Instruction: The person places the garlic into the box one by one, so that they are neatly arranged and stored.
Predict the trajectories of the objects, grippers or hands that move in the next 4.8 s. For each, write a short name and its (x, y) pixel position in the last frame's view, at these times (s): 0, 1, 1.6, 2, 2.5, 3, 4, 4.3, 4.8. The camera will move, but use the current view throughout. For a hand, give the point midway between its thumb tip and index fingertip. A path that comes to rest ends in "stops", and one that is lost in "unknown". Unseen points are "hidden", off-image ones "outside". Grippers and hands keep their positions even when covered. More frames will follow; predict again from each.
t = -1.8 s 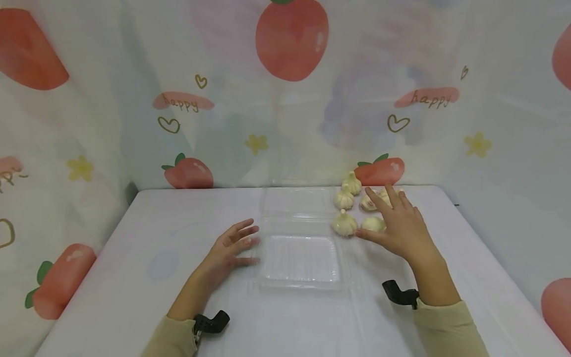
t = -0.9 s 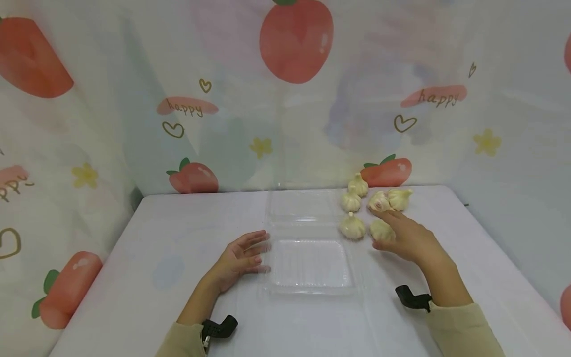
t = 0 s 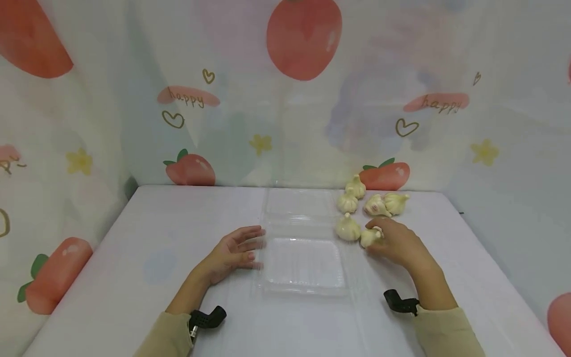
white garlic bulb: (369, 237) (358, 229) (343, 233) (334, 236) (322, 245) (313, 253) (308, 265) stops
right hand: (376, 238) (363, 229) (347, 233) (337, 238) (326, 246) (318, 254) (312, 266) (315, 262) (319, 264)

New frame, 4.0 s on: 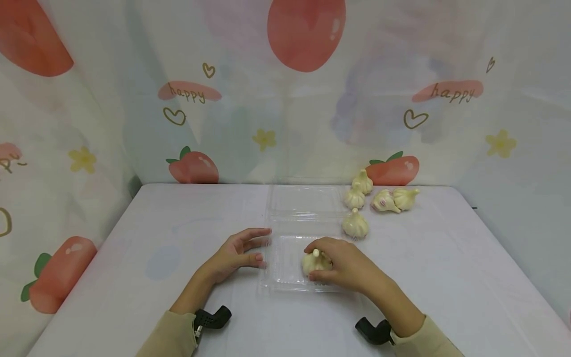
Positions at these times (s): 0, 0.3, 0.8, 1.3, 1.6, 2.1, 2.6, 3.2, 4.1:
white garlic bulb: (314, 264) (316, 262) (315, 265) (303, 268) (299, 268) (291, 267) (285, 266) stops
right hand: (317, 265) (321, 260) (325, 263) (313, 265) (312, 264) (309, 265) (312, 258) (351, 223) (368, 215)

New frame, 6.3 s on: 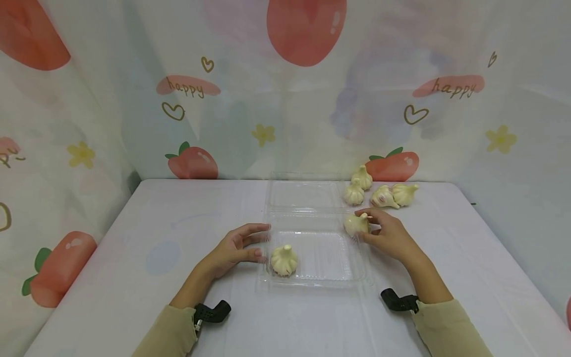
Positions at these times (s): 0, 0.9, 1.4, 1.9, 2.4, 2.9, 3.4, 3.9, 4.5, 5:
white garlic bulb: (356, 225) (359, 224) (365, 220) (371, 214) (373, 209) (366, 207) (351, 213) (340, 219) (328, 228) (319, 236)
right hand: (366, 225) (369, 224) (373, 219) (379, 215) (380, 210) (373, 209) (360, 215) (348, 222) (337, 230) (327, 237)

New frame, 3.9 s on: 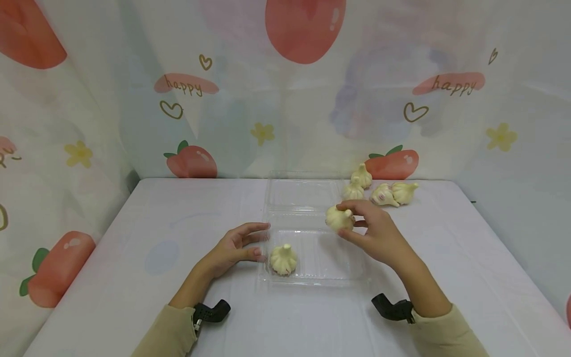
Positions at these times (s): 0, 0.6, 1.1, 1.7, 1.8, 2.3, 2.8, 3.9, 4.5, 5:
white garlic bulb: (339, 218) (327, 227) (318, 235) (313, 246) (312, 248) (311, 247) (301, 242) (294, 233) stops
right hand: (348, 221) (336, 229) (327, 236) (321, 247) (321, 248) (323, 243) (319, 246) (315, 249) (339, 227) (357, 214)

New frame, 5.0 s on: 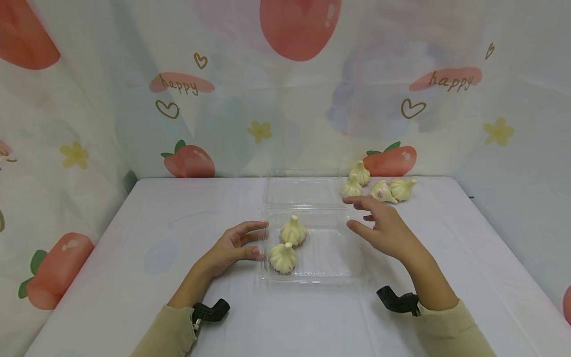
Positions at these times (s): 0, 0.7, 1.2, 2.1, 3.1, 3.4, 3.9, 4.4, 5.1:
purple-tinged garlic bulb: (382, 192) (382, 192) (378, 198) (374, 221) (372, 204) (369, 207) (364, 204) (365, 206) (355, 211)
right hand: (355, 212) (384, 187) (386, 195) (377, 221) (372, 199) (369, 202) (364, 203) (365, 202) (356, 212)

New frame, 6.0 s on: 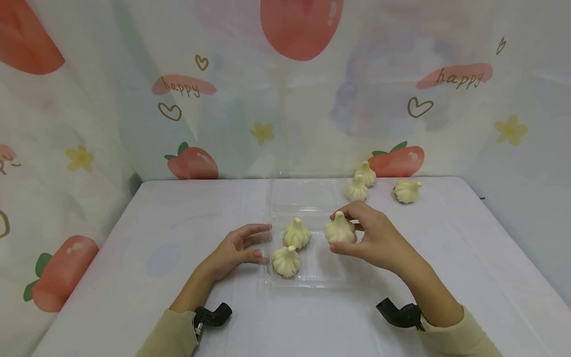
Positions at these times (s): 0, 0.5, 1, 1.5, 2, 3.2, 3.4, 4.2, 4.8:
purple-tinged garlic bulb: (340, 230) (334, 237) (332, 245) (331, 254) (330, 258) (325, 264) stops
right hand: (342, 235) (336, 242) (335, 250) (333, 259) (331, 262) (324, 265) (324, 263) (357, 227) (380, 206)

